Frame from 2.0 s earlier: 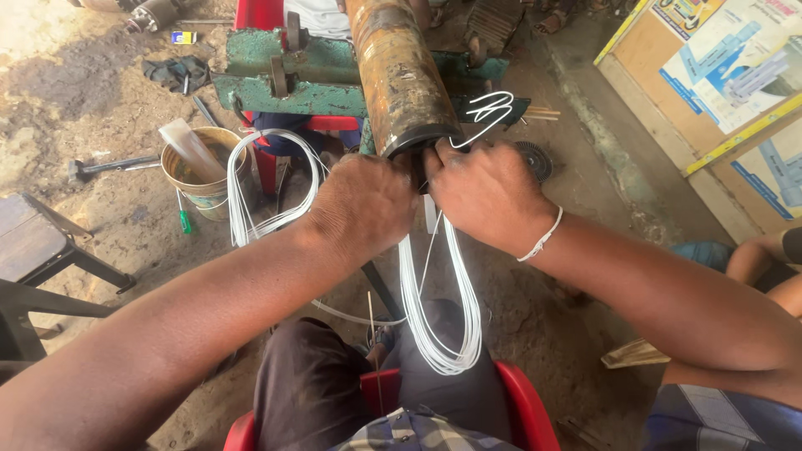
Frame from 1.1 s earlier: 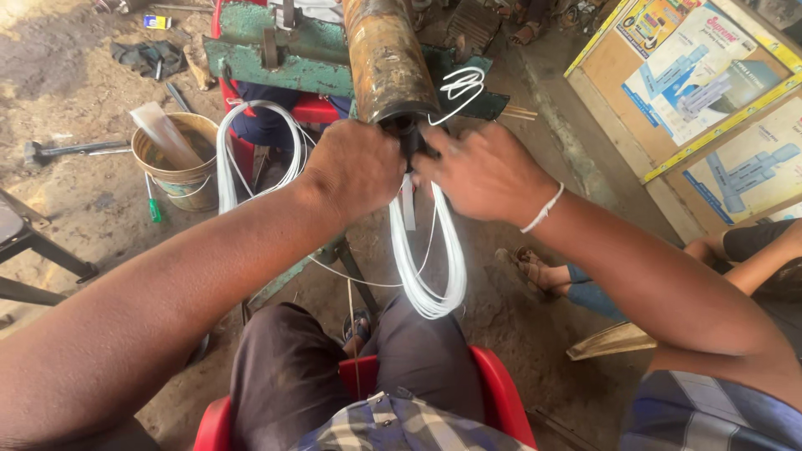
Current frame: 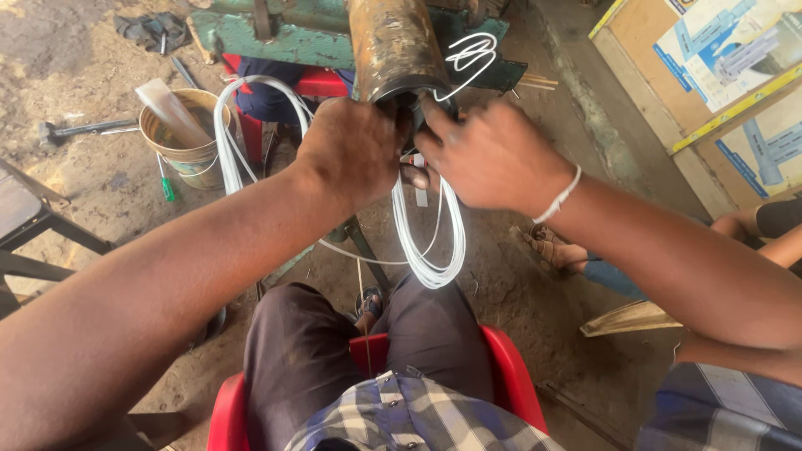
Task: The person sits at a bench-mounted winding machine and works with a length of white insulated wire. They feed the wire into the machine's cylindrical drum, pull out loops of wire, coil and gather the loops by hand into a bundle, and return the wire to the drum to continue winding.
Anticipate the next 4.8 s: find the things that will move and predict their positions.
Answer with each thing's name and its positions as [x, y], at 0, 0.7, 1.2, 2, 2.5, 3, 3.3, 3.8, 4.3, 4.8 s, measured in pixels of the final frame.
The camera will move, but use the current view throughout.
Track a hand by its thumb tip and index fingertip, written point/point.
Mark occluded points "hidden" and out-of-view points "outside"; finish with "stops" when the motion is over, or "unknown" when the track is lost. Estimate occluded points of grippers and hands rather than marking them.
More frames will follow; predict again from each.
coil of white insulated wire: [429, 223] [427, 206] [425, 205] [424, 195] [424, 195] [423, 175] [424, 173] [419, 172] [413, 183] [383, 169]
left hand: [373, 176]/[378, 148] [395, 162]/[377, 158] [395, 165]/[375, 153] [388, 148]/[377, 151] [383, 163]/[376, 153] [389, 149]/[386, 133] [383, 158]/[377, 141] [378, 151]/[371, 151] [383, 171]/[385, 131] [361, 146]/[341, 151]
right hand: [428, 170]/[450, 138] [423, 161]/[434, 111] [441, 215]/[441, 141] [441, 148]/[438, 119] [434, 187]/[450, 155] [444, 140]/[440, 111] [428, 150]/[440, 116] [438, 171]/[445, 131] [444, 165]/[443, 138] [414, 150]/[411, 121]

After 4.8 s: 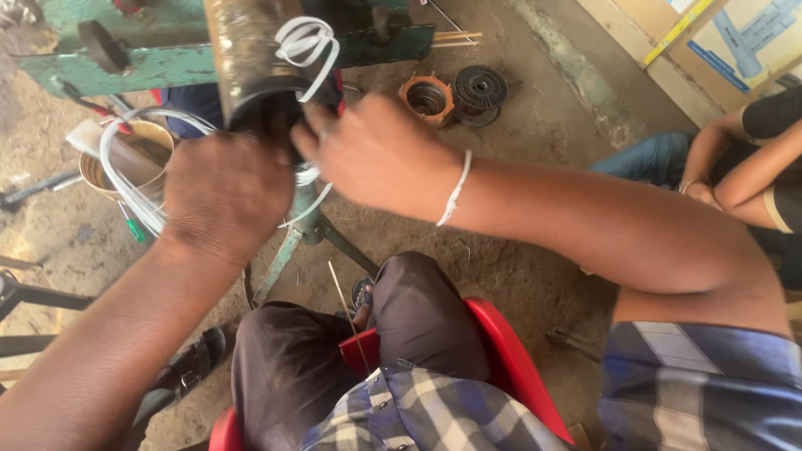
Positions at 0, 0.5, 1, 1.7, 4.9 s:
coil of white insulated wire: [307, 175] [315, 167] [302, 157] [281, 140] hidden
left hand: [276, 156]/[258, 165] [294, 189]/[273, 149] [298, 162]/[299, 141] [219, 138]/[228, 117] [274, 98]/[281, 92]
right hand: [331, 148]/[319, 116] [347, 157]/[331, 123] [357, 141]/[334, 105] [320, 166]/[304, 119] unknown

